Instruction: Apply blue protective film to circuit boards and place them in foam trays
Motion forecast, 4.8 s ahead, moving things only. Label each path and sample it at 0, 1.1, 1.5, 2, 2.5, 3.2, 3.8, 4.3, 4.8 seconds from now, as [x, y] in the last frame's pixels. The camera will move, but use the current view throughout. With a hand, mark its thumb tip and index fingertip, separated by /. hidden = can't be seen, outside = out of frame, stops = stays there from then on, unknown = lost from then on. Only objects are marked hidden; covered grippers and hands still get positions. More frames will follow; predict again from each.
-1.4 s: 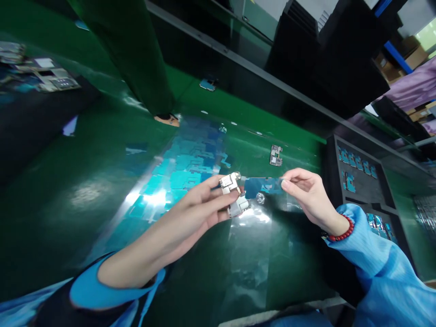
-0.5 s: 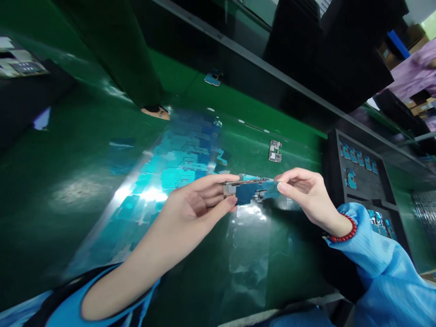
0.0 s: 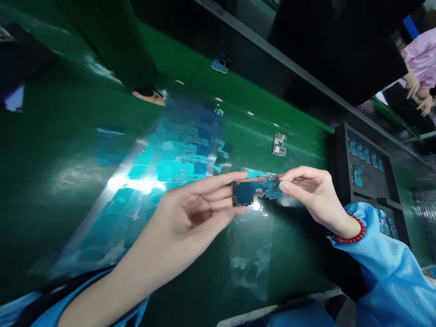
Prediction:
small circuit board with silver shields: [255, 190] [254, 191] [254, 191] [255, 191] [254, 191] [252, 192] [255, 190] [408, 157] [373, 180]
blue protective film piece: [256, 191] [254, 192] [254, 192] [255, 191] [254, 192] [252, 192] [255, 190] [408, 157] [373, 180]
left hand: [250, 204]/[250, 177] [247, 207]/[245, 180] [244, 209]/[245, 180] [247, 208]/[247, 179] [245, 205]/[242, 179] stops
right hand: [279, 188]/[282, 184] [276, 189]/[281, 185] [276, 189]/[280, 185] [275, 188]/[280, 184] [274, 189]/[279, 185] [273, 188]/[278, 188] [277, 179]/[280, 178] [407, 149]/[390, 141] [368, 167]/[366, 165]

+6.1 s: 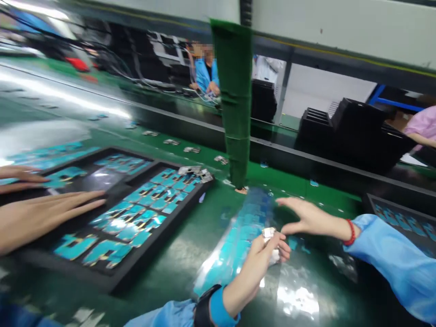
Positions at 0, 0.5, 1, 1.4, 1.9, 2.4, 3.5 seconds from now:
notched circuit board with silver shields: [271, 245] [271, 249] [272, 250] [274, 248] [278, 248] [283, 248] [276, 250]
small blue-filmed circuit board: [314, 183] [314, 183] [323, 181] [370, 188] outside outside outside
small blue-filmed circuit board: [264, 164] [264, 164] [264, 164] [264, 164] [264, 164] [264, 164] [292, 170]
right hand: [288, 229]/[282, 202] [314, 187]/[314, 180] [319, 186]/[321, 177] [362, 197]/[363, 181] outside outside [289, 175]/[292, 169]

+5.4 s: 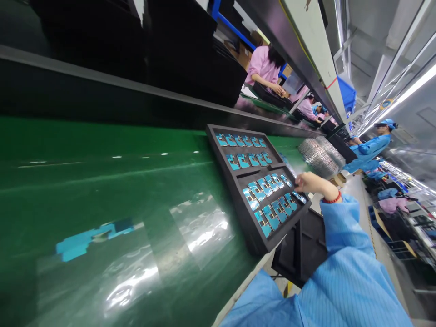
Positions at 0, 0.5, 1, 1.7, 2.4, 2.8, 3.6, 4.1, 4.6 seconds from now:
notched circuit board with silver shields: hidden hidden hidden outside outside hidden hidden [16, 323] outside
blue protective film piece: [94, 239] [94, 239] [94, 239] [78, 241] [65, 240] outside outside [48, 266] [49, 268]
right hand: [293, 186]/[294, 184] [296, 195]/[297, 196] unknown

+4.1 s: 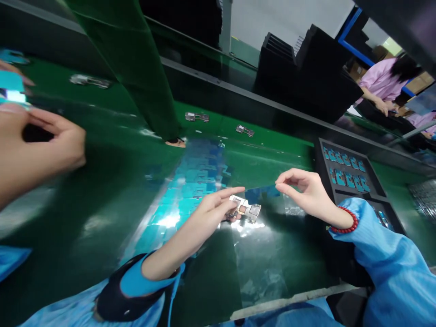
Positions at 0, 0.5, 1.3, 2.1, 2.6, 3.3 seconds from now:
notched circuit board with silver shields: [243, 210] [245, 192] [252, 200] stops
blue protective film piece: [261, 193] [257, 194] [254, 202] stops
left hand: [242, 200]/[245, 190] [247, 194]/[243, 185] [246, 212]/[253, 194] [245, 211]/[249, 195] [247, 211]/[250, 193] [248, 206]/[246, 196]
right hand: [276, 186]/[278, 189] [270, 187]/[273, 189] [267, 195]/[268, 191] stops

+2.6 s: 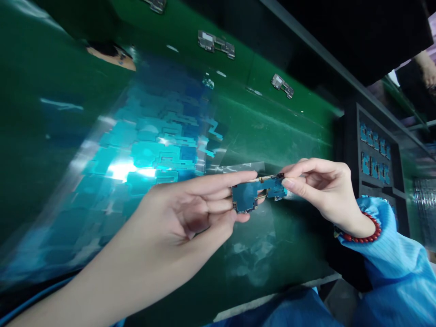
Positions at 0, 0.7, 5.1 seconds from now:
long silver circuit board: [217, 45] [217, 45] [289, 90]
left hand: [249, 209]/[256, 178] [252, 203]/[248, 180] [227, 174]/[232, 166]
right hand: [282, 184]/[287, 181] [281, 185]/[285, 182] [285, 90]/[285, 85]

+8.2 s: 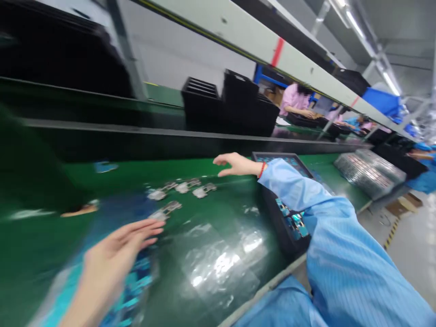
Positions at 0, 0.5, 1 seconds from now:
right hand: [226, 177]/[221, 167] [326, 192]/[325, 189] [326, 198]/[324, 197]

